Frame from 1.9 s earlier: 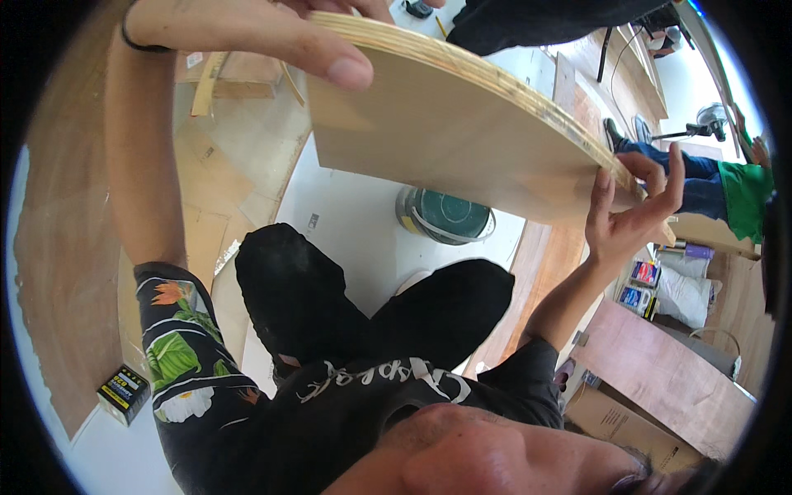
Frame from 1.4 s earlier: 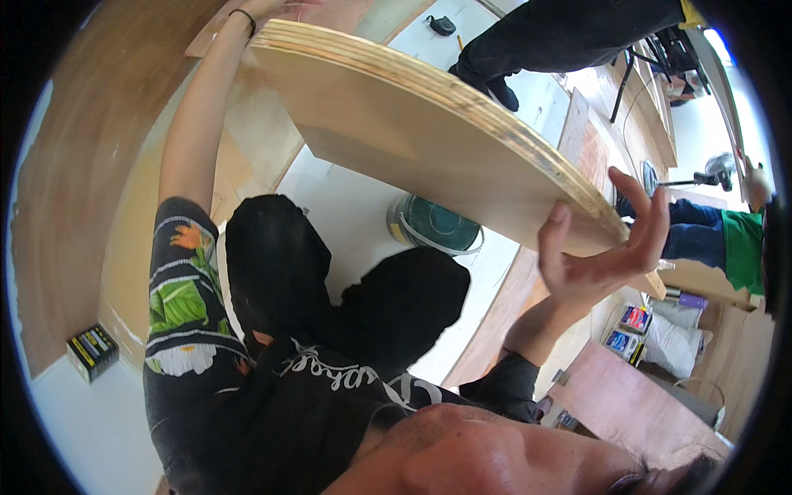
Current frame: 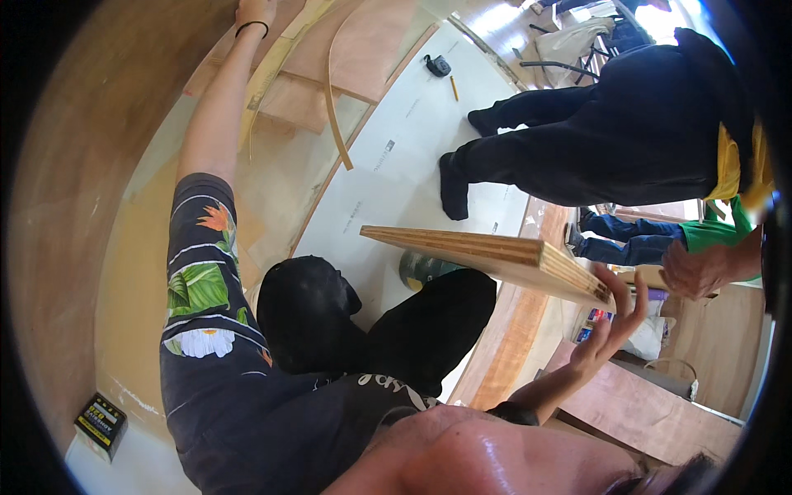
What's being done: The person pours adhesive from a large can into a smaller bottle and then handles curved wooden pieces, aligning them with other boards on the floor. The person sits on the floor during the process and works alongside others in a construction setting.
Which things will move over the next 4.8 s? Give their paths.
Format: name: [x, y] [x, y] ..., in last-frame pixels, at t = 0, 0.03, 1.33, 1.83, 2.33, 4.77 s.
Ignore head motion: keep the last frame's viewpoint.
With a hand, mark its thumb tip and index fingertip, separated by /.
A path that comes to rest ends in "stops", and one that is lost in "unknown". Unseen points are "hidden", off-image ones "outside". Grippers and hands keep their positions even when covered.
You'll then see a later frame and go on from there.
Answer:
laminated plywood panel: [514, 262] [513, 262] [451, 248] [454, 257] stops
wood-grain edge banding strip: hidden hidden hidden hidden [305, 8] [376, 90]
left hand: outside outside [280, 41]/[253, 37] [290, 25]/[279, 28] [302, 11]/[284, 2] [353, 114]/[352, 81]
right hand: [604, 316]/[637, 272] [603, 312]/[637, 265] [543, 306]/[509, 190] [453, 211]/[371, 148] [328, 42]/[320, 16] [590, 40]/[592, 6]

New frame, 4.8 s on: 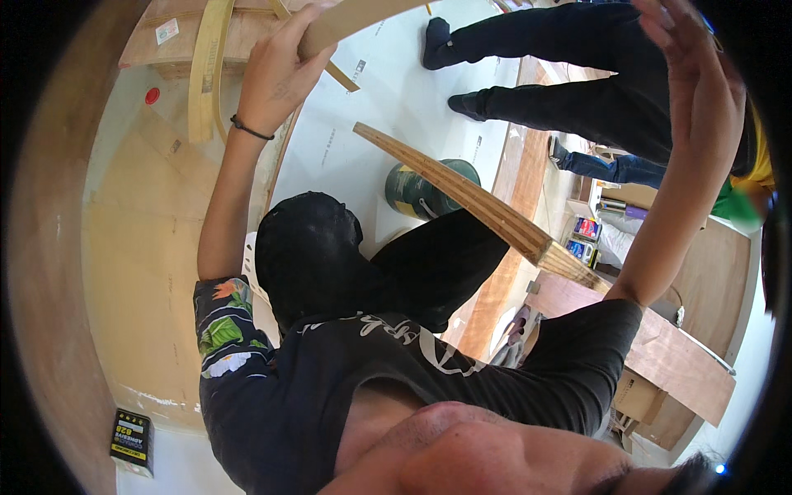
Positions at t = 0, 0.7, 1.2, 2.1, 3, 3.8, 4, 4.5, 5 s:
laminated plywood panel: [495, 217] [465, 185] [501, 147] [501, 164] [473, 170] [504, 204] [496, 196] [485, 226] [471, 200]
wood-grain edge banding strip: [377, 10] [373, 49] [339, 43] [416, 77] [387, 82] [416, 118] [423, 122] [438, 148] [404, 110]
left hand: [334, 42]/[328, 4] [339, 98]/[346, 82] [325, 95]/[332, 79] [347, 158]/[337, 137] [323, 183]/[319, 159] [336, 177]/[325, 147] [338, 176]/[327, 146] [346, 192]/[346, 150] [290, 179]/[284, 149]

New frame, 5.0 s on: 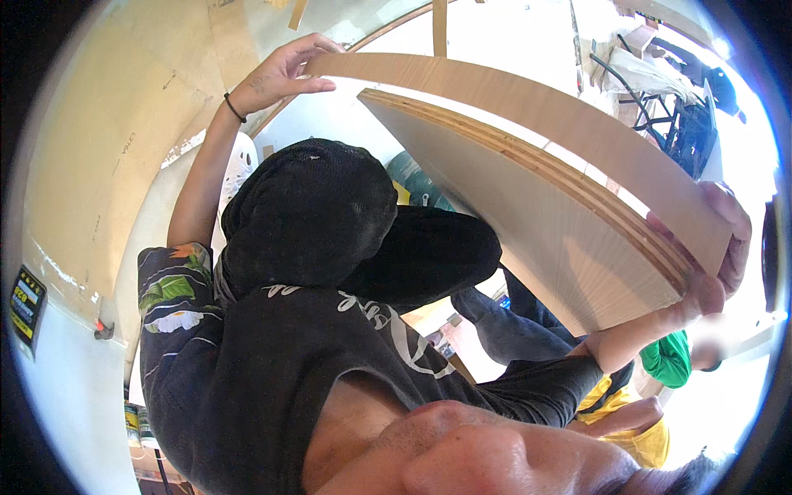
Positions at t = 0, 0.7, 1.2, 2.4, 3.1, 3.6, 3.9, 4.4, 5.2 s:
laminated plywood panel: [538, 220] [532, 226] [530, 222] [529, 219] [510, 205] [509, 199] [508, 198] [519, 215] [526, 234]
wood-grain edge banding strip: [526, 101] [537, 95] [539, 112] [533, 142] [506, 141] [494, 131] [493, 130] [515, 149] [519, 172]
left hand: [326, 87]/[341, 55] [325, 72]/[341, 48] [339, 80]/[349, 55] [345, 90]/[354, 67] [337, 85]/[345, 63] [337, 85]/[347, 62] [337, 86]/[348, 63] stops
right hand: [680, 328]/[709, 192] [710, 319]/[716, 197] [715, 291]/[733, 197] [674, 327]/[716, 213] [628, 261]/[701, 220] [632, 253]/[703, 229] [628, 256]/[689, 231] [626, 270]/[689, 246] [635, 296]/[701, 279]

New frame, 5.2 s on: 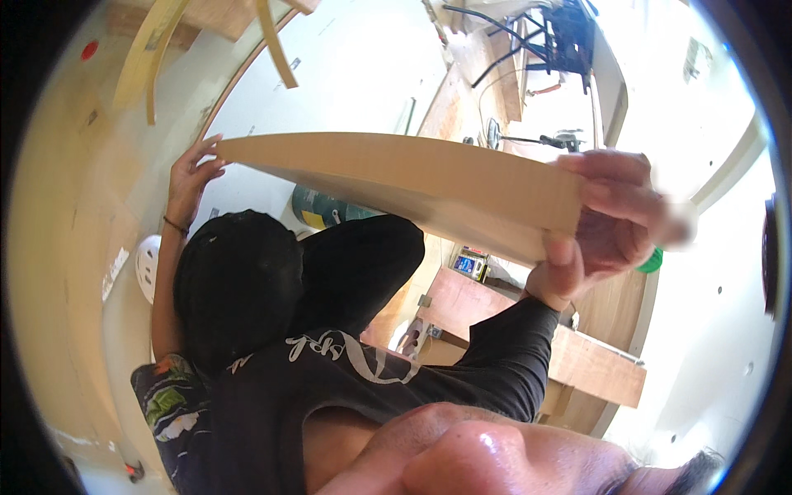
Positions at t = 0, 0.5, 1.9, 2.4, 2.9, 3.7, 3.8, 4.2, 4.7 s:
laminated plywood panel: [427, 213] [415, 205] [418, 209] [421, 212] [427, 212] [422, 209] [420, 209] [424, 209] [474, 220]
wood-grain edge banding strip: [396, 163] [380, 161] [382, 161] [390, 162] [394, 165] [396, 158] [396, 158] [398, 159] [402, 176]
right hand: [534, 231]/[596, 184] [520, 222]/[566, 179] [519, 226]/[567, 182] [523, 229]/[570, 190] [529, 232]/[577, 189] [550, 231]/[599, 187] [557, 231]/[597, 192] [553, 233]/[595, 187] [521, 238]/[590, 181]

